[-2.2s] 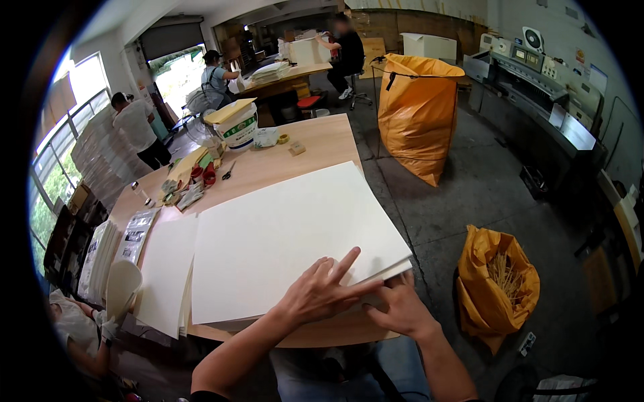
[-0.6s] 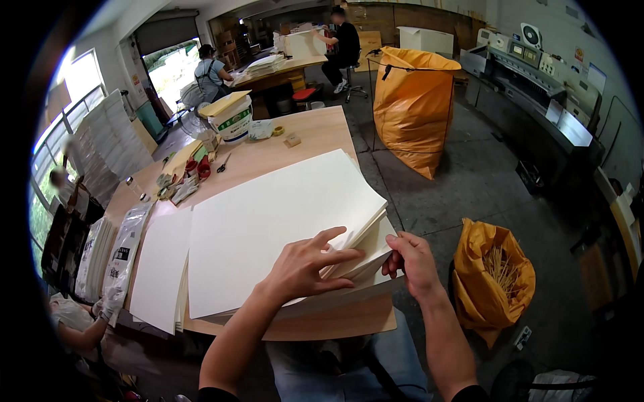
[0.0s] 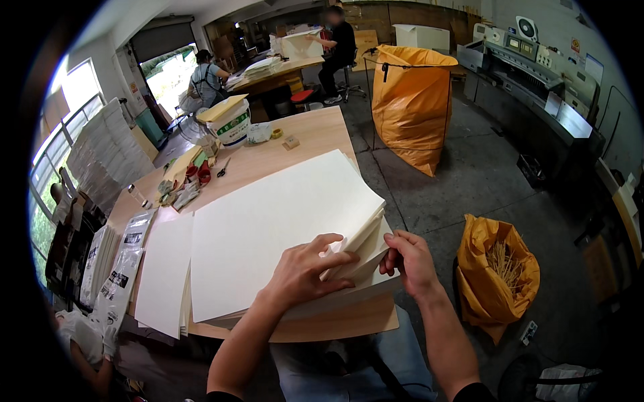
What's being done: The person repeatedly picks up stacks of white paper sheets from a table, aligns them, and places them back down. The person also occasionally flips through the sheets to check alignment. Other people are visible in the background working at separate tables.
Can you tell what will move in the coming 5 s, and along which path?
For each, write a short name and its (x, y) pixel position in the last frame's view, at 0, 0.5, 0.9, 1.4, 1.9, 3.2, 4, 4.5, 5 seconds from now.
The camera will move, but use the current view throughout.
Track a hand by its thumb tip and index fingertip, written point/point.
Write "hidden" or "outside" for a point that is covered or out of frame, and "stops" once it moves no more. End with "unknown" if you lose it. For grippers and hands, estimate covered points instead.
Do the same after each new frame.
batch of white paper sheets: (282, 225) (281, 226) (281, 225) (281, 222) (279, 228) (284, 266) (195, 283) (150, 264) (170, 276)
left hand: (348, 287)/(352, 260) (343, 277)/(352, 260) (343, 275)/(354, 255) (348, 285)/(358, 260) (355, 291)/(381, 266) (233, 344)/(245, 340) (207, 359)/(203, 343) (162, 318)/(163, 311) (169, 320)/(177, 311)
right hand: (389, 233)/(393, 255) (388, 232)/(390, 252) (393, 235)/(392, 256) (390, 234)/(395, 253) (355, 309)/(356, 288) (377, 289)/(386, 269) (282, 284)/(285, 272) (182, 257)/(188, 253) (280, 371)/(271, 367)

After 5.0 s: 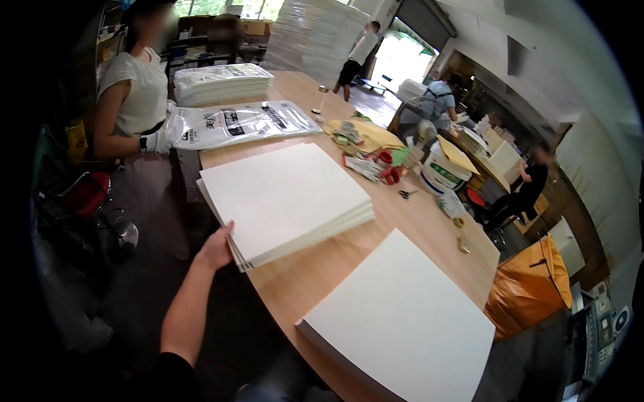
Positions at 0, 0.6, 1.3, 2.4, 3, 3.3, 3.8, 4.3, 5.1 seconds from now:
left hand: (231, 221)/(246, 224) (308, 290)/(311, 276) (306, 291)/(308, 276) (283, 277)/(304, 274) (304, 283)/(314, 275) (303, 282)/(314, 274) (305, 284)/(315, 276) (304, 284)/(315, 274) (289, 277)/(309, 273)
right hand: outside outside/(452, 399) outside/(434, 395) outside/(439, 398) outside/(445, 401) outside/(439, 397) outside outside outside/(454, 398)

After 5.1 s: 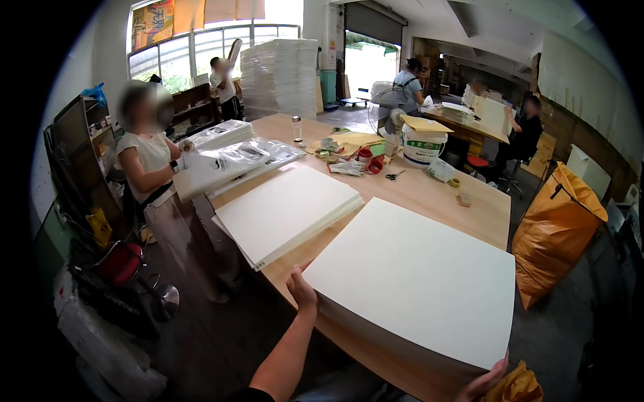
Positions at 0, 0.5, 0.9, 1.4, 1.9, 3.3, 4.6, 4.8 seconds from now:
left hand: (293, 264)/(312, 259) (453, 326)/(460, 321) (454, 327)/(462, 323) (450, 352)/(467, 321) (454, 334)/(467, 316) (454, 334)/(469, 325) (454, 343)/(484, 317) (456, 327)/(483, 320)
right hand: (500, 362)/(502, 352) (510, 363)/(505, 351) (517, 343)/(519, 362) (527, 325)/(516, 336) (527, 318)/(515, 340) (524, 316)/(517, 336) (494, 364)/(493, 375) (502, 339)/(499, 358)

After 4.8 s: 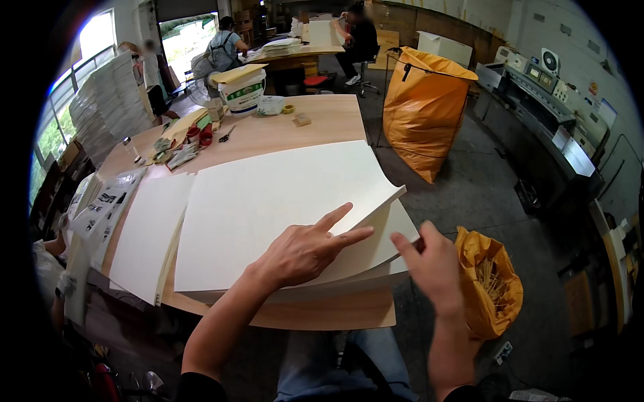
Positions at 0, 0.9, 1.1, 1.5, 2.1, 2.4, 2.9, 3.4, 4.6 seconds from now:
left hand: (340, 247)/(364, 227) (345, 273)/(361, 238) (340, 259)/(361, 231) (346, 261)/(353, 246) (340, 251)/(349, 231) (347, 271)/(357, 244) (339, 256)/(356, 239) (343, 273)/(360, 246) (346, 257)/(363, 245)
right hand: (401, 234)/(415, 253) (407, 211)/(410, 233) (408, 209)/(410, 233) (404, 215)/(404, 236) (400, 213)/(406, 237) (406, 209)/(411, 232) (404, 210)/(407, 233) (371, 270)/(378, 257) (400, 232)/(403, 249)

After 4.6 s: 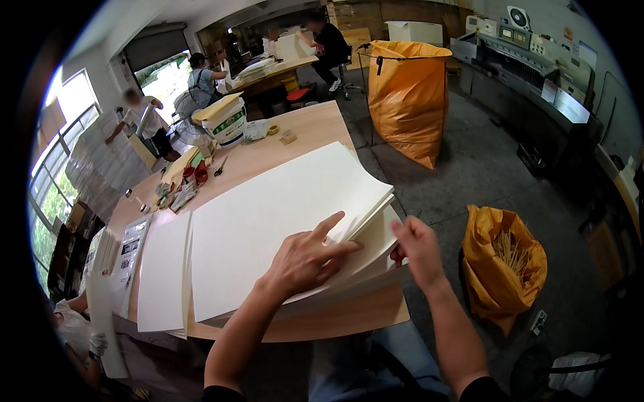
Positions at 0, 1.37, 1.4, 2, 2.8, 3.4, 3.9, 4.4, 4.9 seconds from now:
batch of white paper sheets: (282, 221) (284, 221) (284, 221) (283, 221) (284, 219) (266, 227) (266, 223) (277, 221) (279, 219)
left hand: (344, 263)/(358, 248) (347, 273)/(355, 247) (345, 271)/(355, 245) (348, 274)/(359, 247) (350, 275)/(362, 245) (370, 263)/(364, 216) (361, 247)/(387, 234) (358, 266)/(367, 244) (358, 274)/(368, 242)
right hand: (391, 228)/(399, 244) (398, 218)/(399, 241) (400, 219)/(400, 242) (397, 217)/(402, 239) (396, 249)/(402, 250) (380, 281)/(377, 258) (417, 234)/(433, 245) (399, 218)/(406, 238) (399, 219)/(403, 240)

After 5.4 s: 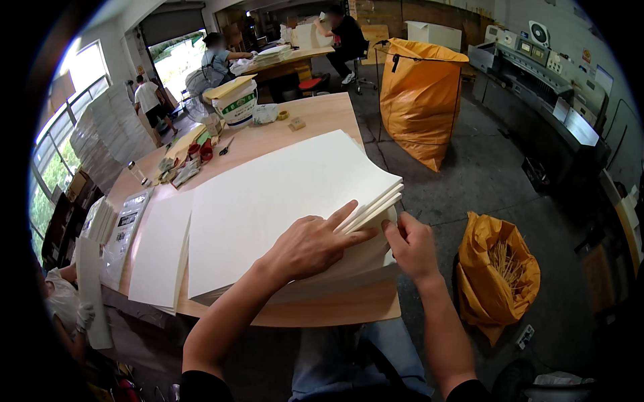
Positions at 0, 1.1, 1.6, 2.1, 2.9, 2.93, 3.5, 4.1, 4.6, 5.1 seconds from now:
batch of white paper sheets: (282, 203) (282, 204) (281, 203) (282, 204) (282, 203) (282, 206) (283, 236) (287, 237) (282, 236) (256, 256)
left hand: (342, 247)/(366, 232) (347, 259)/(358, 239) (343, 246)/(364, 231) (351, 264)/(366, 238) (264, 275)/(262, 246) (255, 277)/(251, 249) (307, 306)/(292, 296) (216, 304)/(243, 294) (234, 299)/(249, 293) (228, 322)/(231, 302)
right hand: (389, 218)/(395, 237) (399, 212)/(403, 233) (391, 218)/(399, 238) (412, 224)/(414, 241) (344, 284)/(356, 253) (344, 283)/(357, 252) (368, 252)/(379, 226) (387, 265)/(395, 240) (383, 275)/(384, 255) (395, 251)/(377, 239)

